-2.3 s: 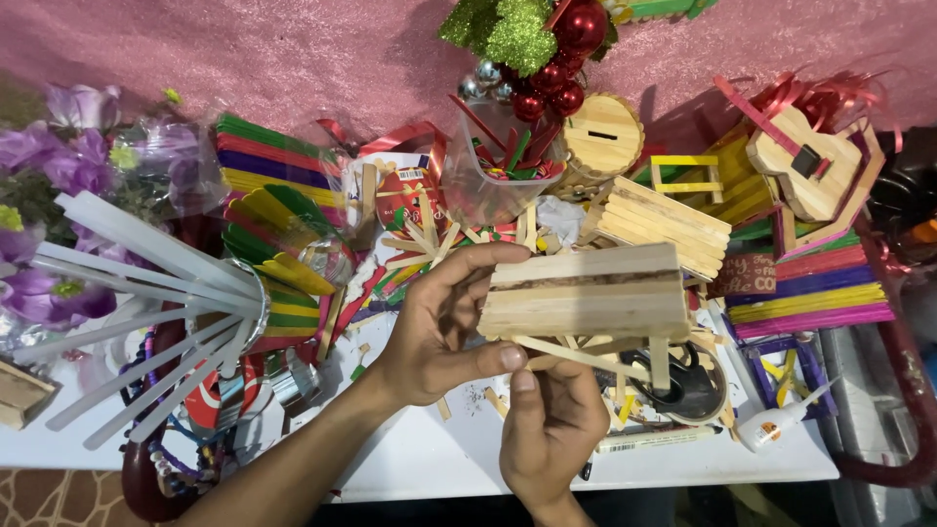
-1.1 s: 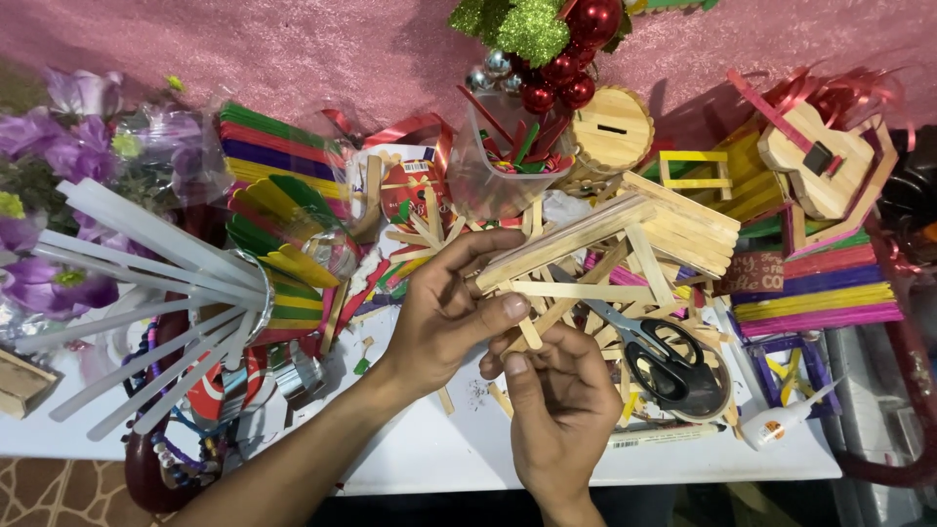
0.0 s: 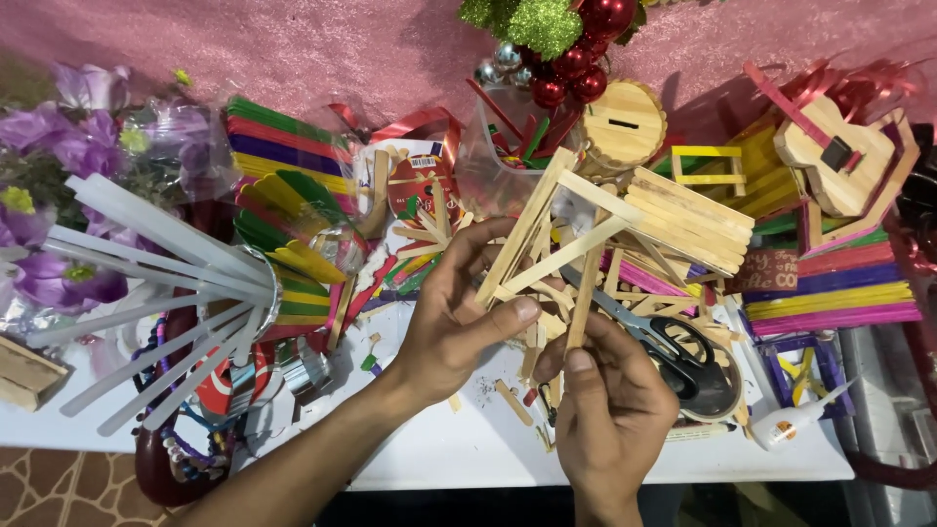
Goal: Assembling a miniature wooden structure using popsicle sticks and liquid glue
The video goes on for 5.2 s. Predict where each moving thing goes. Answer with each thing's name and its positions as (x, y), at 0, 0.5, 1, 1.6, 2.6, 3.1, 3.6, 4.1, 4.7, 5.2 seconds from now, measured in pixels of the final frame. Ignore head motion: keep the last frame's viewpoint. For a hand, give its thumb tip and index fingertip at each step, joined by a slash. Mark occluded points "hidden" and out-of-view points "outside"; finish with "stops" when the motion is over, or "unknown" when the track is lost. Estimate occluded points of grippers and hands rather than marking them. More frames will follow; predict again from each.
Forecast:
miniature popsicle-stick table: (549, 237) (548, 240) (554, 249) (560, 256) (605, 248) (582, 242) (533, 283) (525, 286) (507, 294) (504, 286)
plain wooden popsicle stick: (583, 300) (585, 294) (577, 289) (582, 299) (625, 296) (593, 327) (534, 321) (506, 312) hidden hidden
left hand: (525, 316)/(521, 226) (534, 326)/(509, 218) (543, 338)/(517, 216) (550, 354)/(521, 223) (534, 338)/(503, 300) (576, 387)/(558, 325) (548, 343)/(562, 333) (529, 337)/(532, 342) (532, 332)/(530, 337) (539, 330)/(532, 333)
right hand: (573, 361)/(578, 315) (565, 360)/(569, 319) (564, 362)/(566, 321) (575, 367)/(577, 343) (625, 350)/(629, 330) (613, 342)/(626, 335) (558, 342)/(566, 337) (541, 357)/(549, 339) (555, 349)/(555, 323) (560, 339)/(554, 327)

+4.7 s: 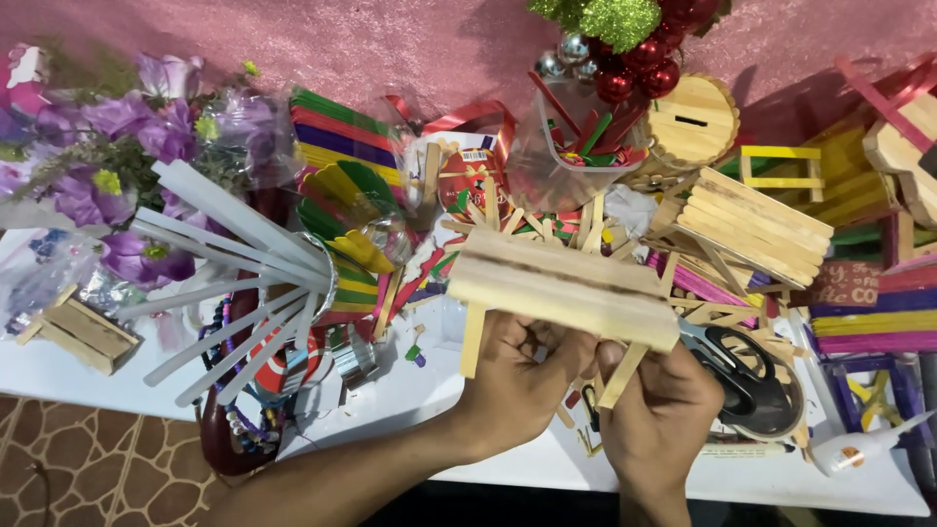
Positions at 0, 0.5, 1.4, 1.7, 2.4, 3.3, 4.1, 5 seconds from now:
miniature popsicle-stick table: (564, 297) (561, 289) (512, 253) (511, 252) (519, 266) (541, 294) (549, 302) (564, 290)
black-handled scissors: (725, 366) (725, 366) (722, 354) (711, 356) (620, 423) (588, 428) (588, 431) (580, 420)
plain wooden popsicle stick: hidden hidden (543, 283) (538, 280) (561, 300) hidden hidden hidden
left hand: (591, 338)/(589, 343) (598, 337)/(589, 339) (569, 302)/(559, 323) (568, 302)/(558, 321) (581, 323)/(571, 329) (589, 348)/(581, 359) (595, 349)/(585, 373) (589, 341)/(580, 352)
right hand: (611, 357)/(613, 330) (618, 347)/(611, 334) (729, 405)/(748, 354) (725, 410)/(750, 378) (582, 493)/(609, 456) (546, 499)/(574, 447) (545, 493)/(582, 437) (542, 477)/(581, 460)

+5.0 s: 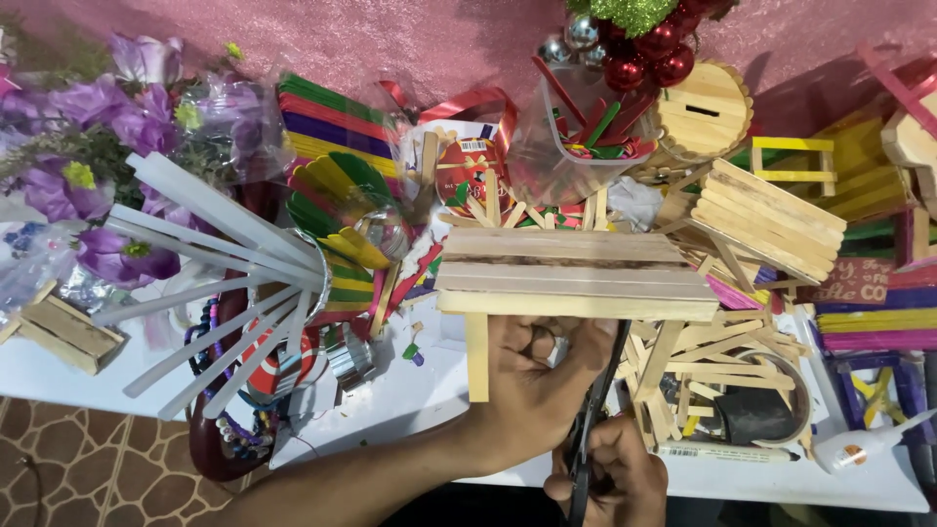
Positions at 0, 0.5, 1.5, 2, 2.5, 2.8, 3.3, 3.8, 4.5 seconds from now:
miniature popsicle-stick table: (575, 283) (574, 288) (585, 279) (586, 267) (592, 268) (585, 262) (574, 261) (571, 254) (540, 242)
black-handled scissors: (590, 417) (599, 420) (590, 423) (587, 405) (592, 412) (590, 407) (589, 411) (591, 401) (618, 430)
plain wooden popsicle stick: hidden hidden hidden hidden hidden hidden hidden (571, 287) (551, 273)
left hand: (602, 336)/(593, 348) (610, 339)/(602, 345) (599, 331)/(593, 329) (599, 321)/(582, 327) (602, 326)/(599, 323) (591, 319)/(587, 320) (597, 323)/(583, 311) (589, 325)/(568, 296) (581, 299)/(582, 301)
right hand: (546, 472)/(587, 455) (559, 474)/(584, 446) (552, 490)/(571, 453) (547, 476)/(575, 453) (560, 489)/(571, 444) (564, 487)/(569, 442) (561, 486)/(571, 449) (571, 492)/(556, 404) (577, 475)/(583, 417)

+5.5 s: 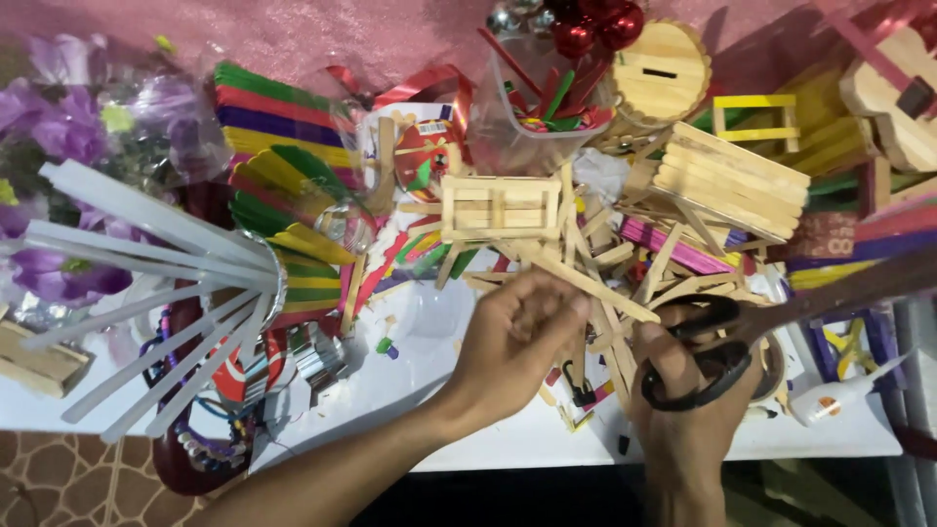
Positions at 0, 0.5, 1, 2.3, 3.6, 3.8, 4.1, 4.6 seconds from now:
miniature popsicle-stick table: (501, 208) (501, 208) (501, 208) (501, 208) (501, 208) (482, 218) (502, 226) (525, 233)
black-handled scissors: (754, 322) (632, 385) (561, 359) (613, 366) (832, 393) (904, 402) stops
plain wooden popsicle stick: (590, 287) (519, 303) (501, 310) (506, 293) (612, 206) (614, 195) (611, 200) (595, 216)
left hand: (582, 316)/(583, 304) (553, 320)/(543, 322) (551, 328)/(536, 347) (564, 324)/(561, 330) (464, 259)/(471, 263) (424, 210)/(405, 186) (442, 235)/(425, 193) (475, 251)/(451, 205)
right hand: (658, 337)/(677, 319) (656, 456)/(591, 379) (594, 475)/(553, 422) (598, 440)/(591, 399) (643, 262)/(643, 245) (650, 239)/(651, 226) (646, 245)/(649, 233) (636, 253)/(634, 233)

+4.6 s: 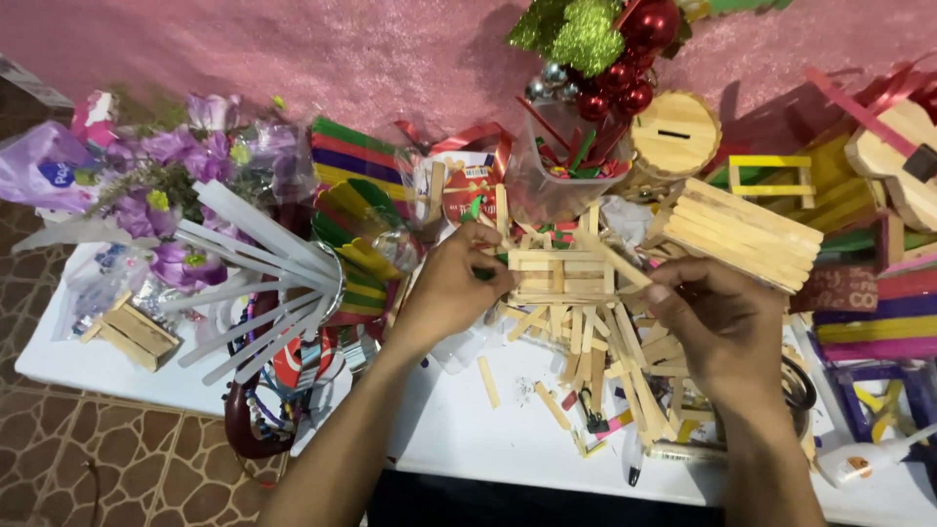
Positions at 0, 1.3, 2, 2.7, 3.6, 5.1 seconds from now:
miniature popsicle-stick table: (561, 275) (663, 230) (636, 243) (683, 234) (670, 255) (631, 281)
plain wooden popsicle stick: (618, 263) (816, 222) (754, 196) (739, 214) (722, 268) (674, 292)
left hand: (515, 285)/(499, 246) (587, 218)/(603, 214) (572, 236)/(585, 233) (610, 283)/(615, 217) (606, 295)/(613, 261) (591, 303)/(591, 232)
right hand: (652, 298)/(651, 280) (935, 240)/(901, 235) (869, 191)/(841, 198) (832, 218)/(821, 213) (817, 251)/(792, 252) (789, 337)/(771, 235)

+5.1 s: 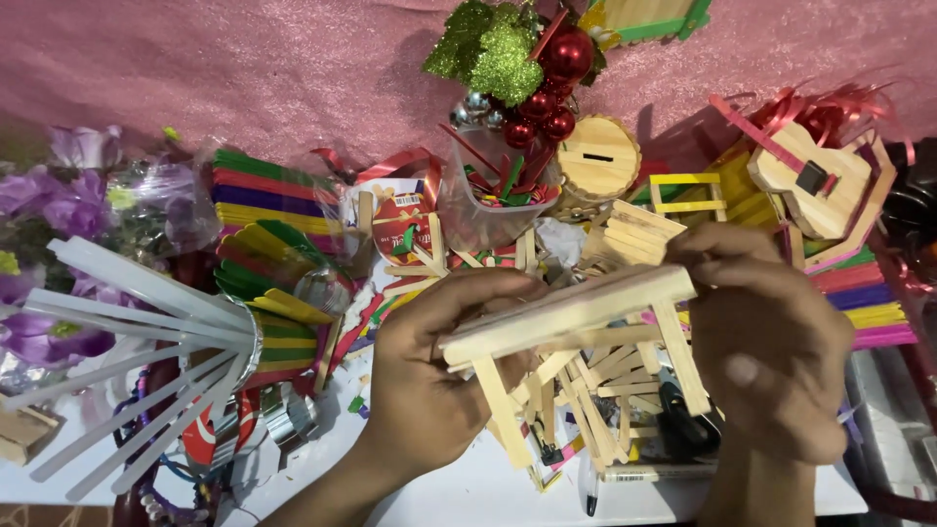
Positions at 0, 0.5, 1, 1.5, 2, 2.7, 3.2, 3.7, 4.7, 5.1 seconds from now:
miniature popsicle-stick table: (571, 325) (569, 295) (572, 290) (564, 269) (580, 283) (570, 295) (578, 295) (596, 295) (602, 273) (589, 296)
plain wooden popsicle stick: (615, 335) (587, 309) (582, 311) (590, 303) (592, 310) (614, 292) (629, 287) (649, 284) (623, 290) hidden
left hand: (533, 360)/(526, 283) (524, 332)/(534, 281) (508, 339)/(531, 263) (512, 317)/(524, 243) (522, 348)/(538, 260) (520, 349)/(529, 260) (524, 356)/(539, 264) (528, 366)/(538, 257) (531, 343)/(525, 273) (535, 344)/(528, 277)
right hand: (728, 376)/(702, 274) (643, 294)/(648, 295) (645, 297)/(653, 297) (675, 298)/(675, 299) (645, 303)/(656, 300) (632, 305)/(627, 280) (627, 301)/(629, 293) (633, 295)/(639, 284) (638, 297)/(651, 287) (647, 312)/(667, 314)

